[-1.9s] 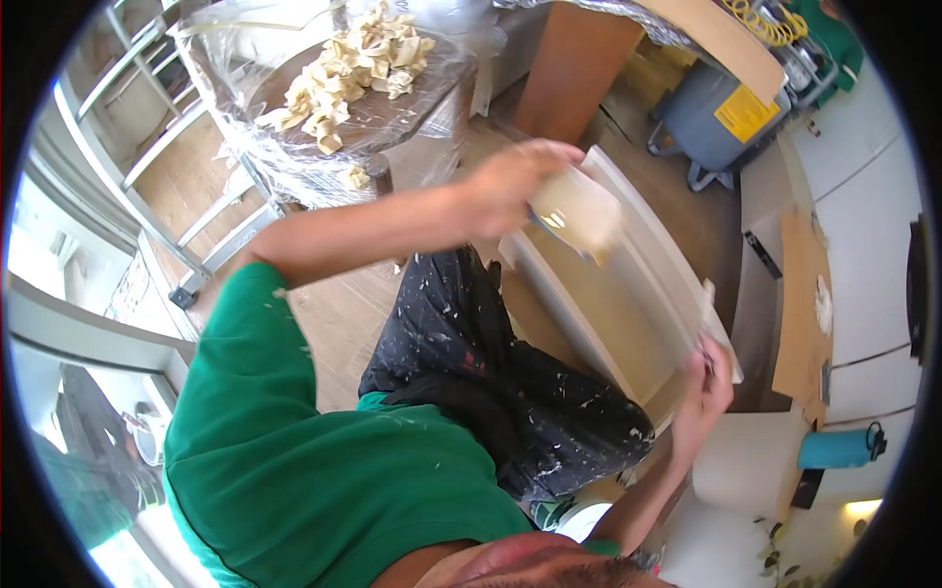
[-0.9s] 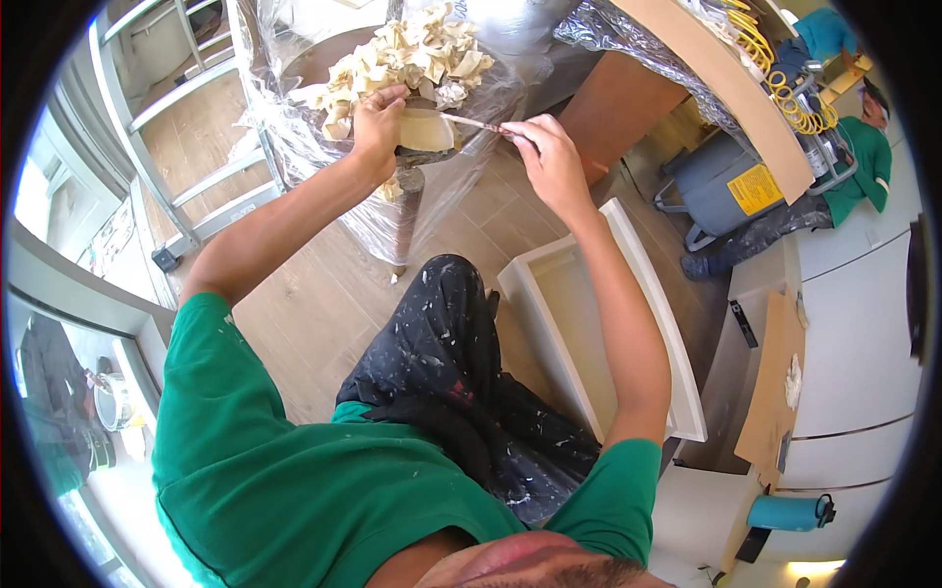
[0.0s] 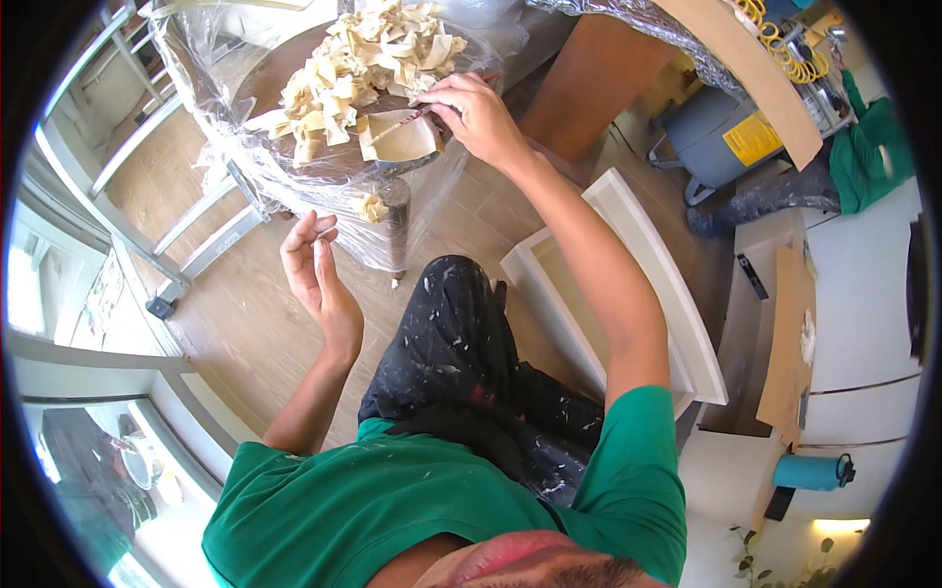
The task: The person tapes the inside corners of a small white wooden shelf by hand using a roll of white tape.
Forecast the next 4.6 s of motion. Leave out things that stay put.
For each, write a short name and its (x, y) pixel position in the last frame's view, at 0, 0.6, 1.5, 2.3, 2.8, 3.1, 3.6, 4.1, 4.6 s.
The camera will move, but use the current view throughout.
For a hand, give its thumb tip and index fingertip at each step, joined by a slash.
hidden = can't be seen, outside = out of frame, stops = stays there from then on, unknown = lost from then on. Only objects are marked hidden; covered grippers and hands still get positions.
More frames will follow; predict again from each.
thin red-handled paintbrush: (409, 118) (438, 98) stops
strip of masking tape: hidden hidden hidden hidden hidden hidden (580, 277) (617, 360) (522, 295)
left hand: (318, 243)/(311, 215) (350, 277)/(348, 252) (473, 243)/(475, 230) (472, 242)/(473, 231) (473, 242)/(474, 232) (472, 241)/(472, 231) (487, 243)/(487, 228) (614, 366)/(628, 357) (539, 299)/(543, 287)
right hand: (436, 108)/(424, 99) (573, 191)/(573, 179) (566, 244)/(570, 235) (569, 238)/(573, 237) (567, 235)/(569, 238) (562, 252)/(566, 253) (614, 297)/(611, 304) (637, 374)/(637, 371) (681, 373)/(680, 362)

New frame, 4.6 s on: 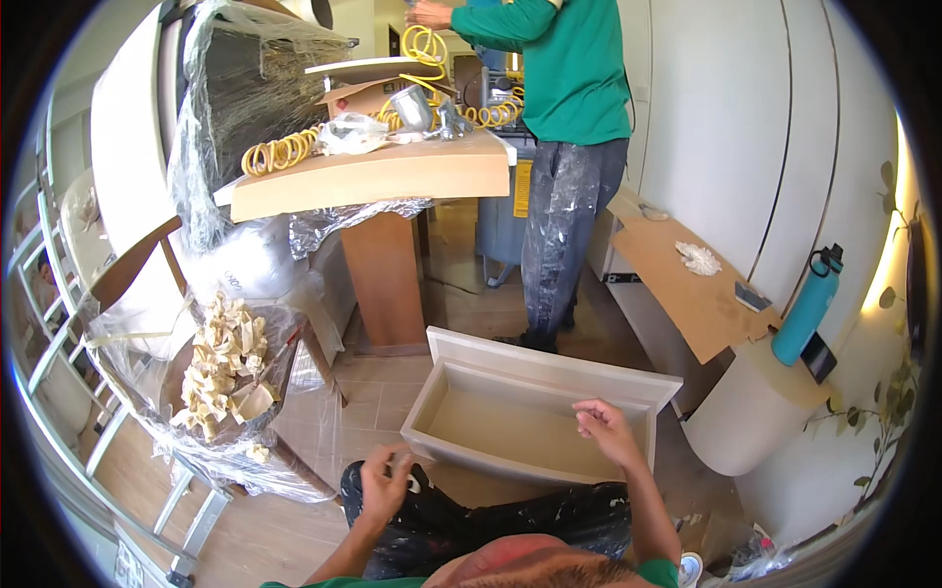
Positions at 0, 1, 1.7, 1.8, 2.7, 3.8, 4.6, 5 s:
strip of masking tape: (393, 463) (352, 461) (345, 463) (347, 463) (352, 467) (342, 458) (480, 487) hidden
strip of masking tape: hidden hidden hidden hidden hidden (626, 425) (473, 441) (439, 464)
left hand: (407, 459)/(405, 449) (366, 470)/(343, 449) (356, 469)/(334, 456) (358, 469)/(335, 455) (357, 474)/(341, 459) (355, 466)/(333, 450) (476, 463)/(479, 450) (441, 451)/(436, 438)
right hand: (579, 416)/(574, 410) (615, 450)/(616, 446) (634, 453)/(632, 444) (635, 451)/(633, 439) (635, 446)/(636, 448) (657, 392)/(656, 393) (504, 454)/(489, 435) (463, 504)/(454, 484)

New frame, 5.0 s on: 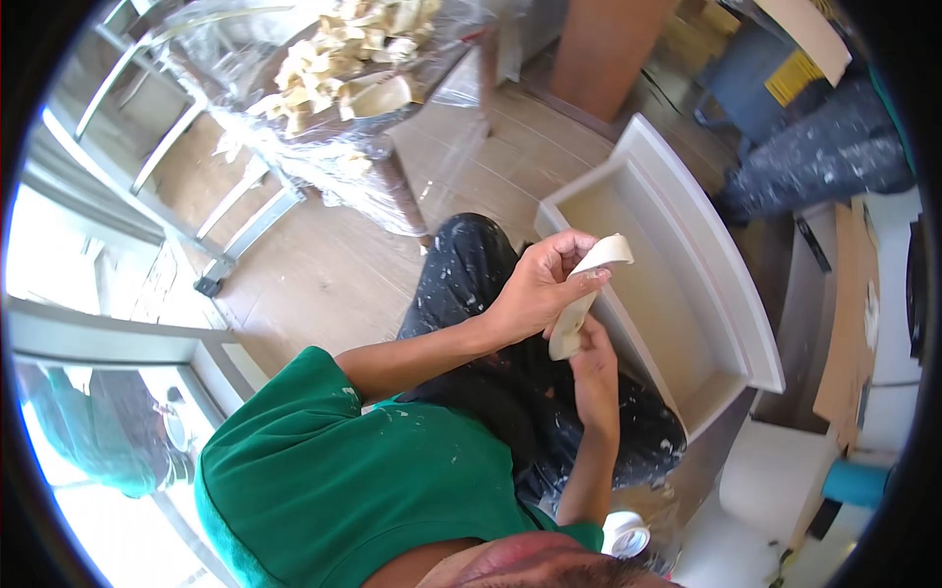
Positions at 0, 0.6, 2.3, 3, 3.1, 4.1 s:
strip of masking tape: (584, 288) (560, 272) hidden hidden hidden hidden
left hand: (602, 279)/(605, 257) (553, 294)/(555, 264) (457, 204)/(460, 182) (440, 252)/(444, 237) stops
right hand: (576, 354)/(575, 313) (582, 314)/(580, 278) (713, 399)/(716, 394) (708, 393)/(712, 394) (708, 391)/(712, 391) (698, 410)/(700, 410)

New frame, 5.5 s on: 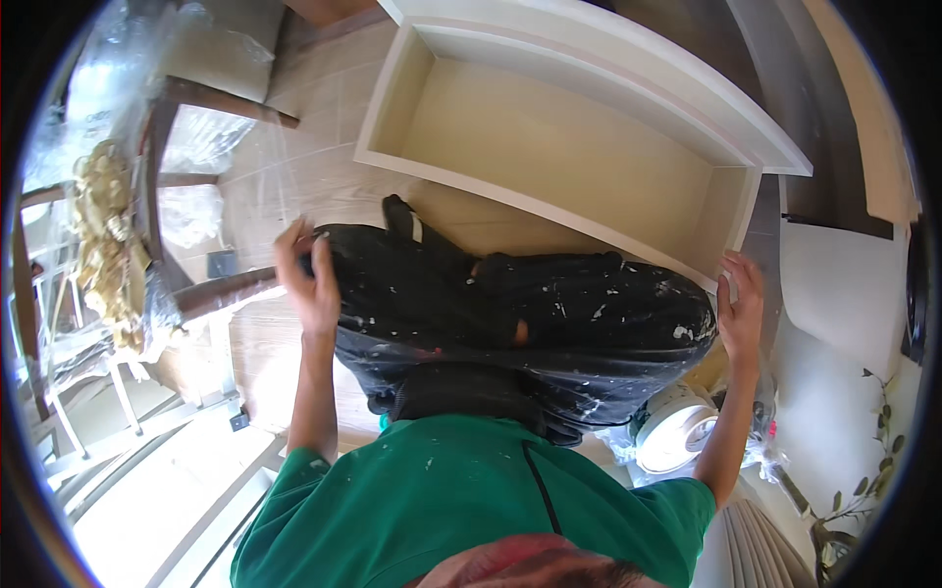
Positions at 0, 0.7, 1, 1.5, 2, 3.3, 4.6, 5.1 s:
roll of white masking tape: (699, 434) (699, 434) (699, 434) (704, 425) (697, 389) (710, 366) (729, 535) (777, 507)
left hand: (322, 236)/(304, 213) (373, 125)/(356, 120) (329, 152)/(320, 129) (368, 194)/(364, 165) (647, 353)/(676, 307) (567, 183)/(564, 180) (462, 167)/(440, 128) (353, 143)/(344, 123)
right hand: (728, 280)/(722, 263) (664, 352)/(676, 327) (750, 402)/(764, 390) (687, 436)/(699, 433) (678, 434)/(697, 419) (698, 368)/(723, 337) (731, 543)/(760, 538) (741, 508)/(770, 511)

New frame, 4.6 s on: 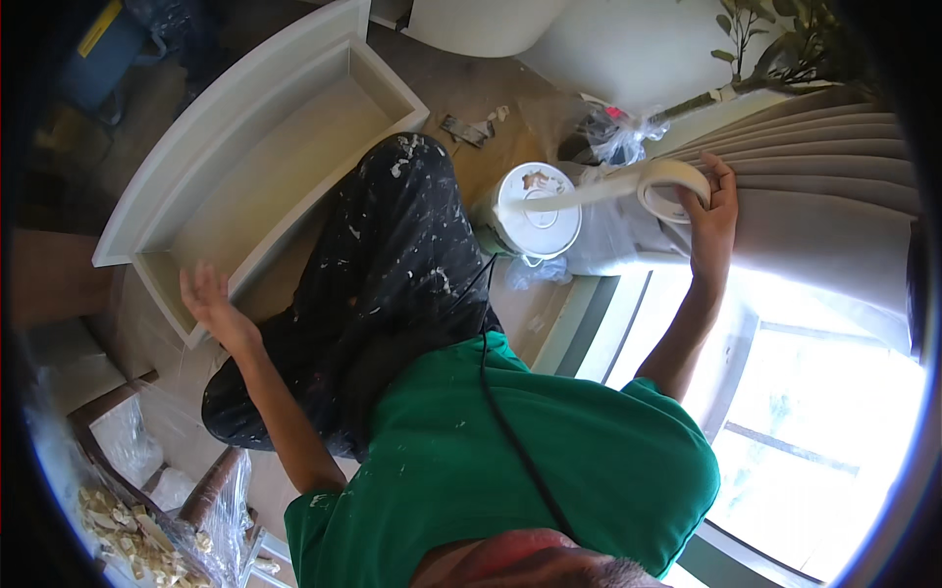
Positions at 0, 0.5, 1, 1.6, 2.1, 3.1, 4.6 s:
white wooden drawer-like shelf: (262, 176) (262, 176) (262, 176) (244, 171) (207, 204) (191, 77) (345, 33)
roll of white masking tape: (674, 191) (650, 120) (540, 203) hidden hidden hidden hidden
left hand: (207, 273)/(185, 271) (171, 335)/(160, 333) (211, 317)/(210, 323) (223, 272)/(232, 290) (206, 313)/(198, 323) (116, 232)/(66, 231) (208, 36)/(153, 4)
right hand: (688, 192)/(701, 156) (635, 166)/(647, 129) (531, 193)/(533, 166) (205, 133)/(193, 104) (165, 154)/(175, 117) (347, 19)/(388, 12) (483, 42)/(494, 35)

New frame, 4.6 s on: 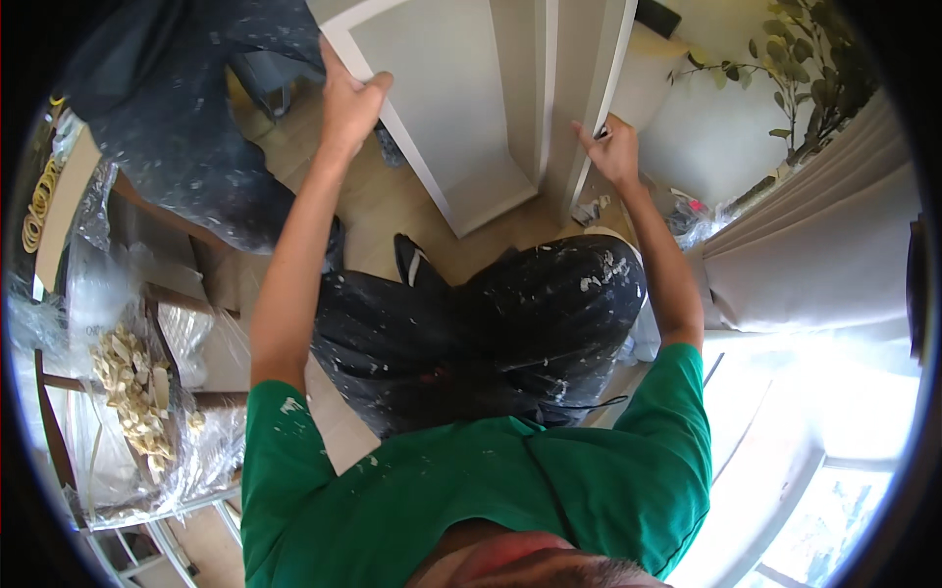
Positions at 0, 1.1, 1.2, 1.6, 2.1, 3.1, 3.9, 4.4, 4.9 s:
white wooden drawer-like shelf: (471, 103) (448, 104) (460, 100) (466, 112) stops
roll of white masking tape: hidden (633, 274) (633, 274) (633, 267) (597, 168) (534, 163) (546, 232) (520, 202) (494, 160)
left hand: (378, 76)/(342, 39) (343, 81)/(323, 60) (361, 80)/(330, 57) (361, 137)/(311, 123) (482, 187)/(485, 176) (476, 180)/(483, 182) (495, 195)/(497, 196) (469, 135)/(475, 133) (478, 128)/(474, 113)
right hand: (571, 126)/(582, 122) (620, 180)/(625, 168) (646, 218)/(649, 215) (621, 291)/(620, 283) (630, 185)/(626, 184) (564, 155)/(554, 160) (546, 227)/(549, 221) (551, 244)/(549, 239) (505, 141)/(492, 127)

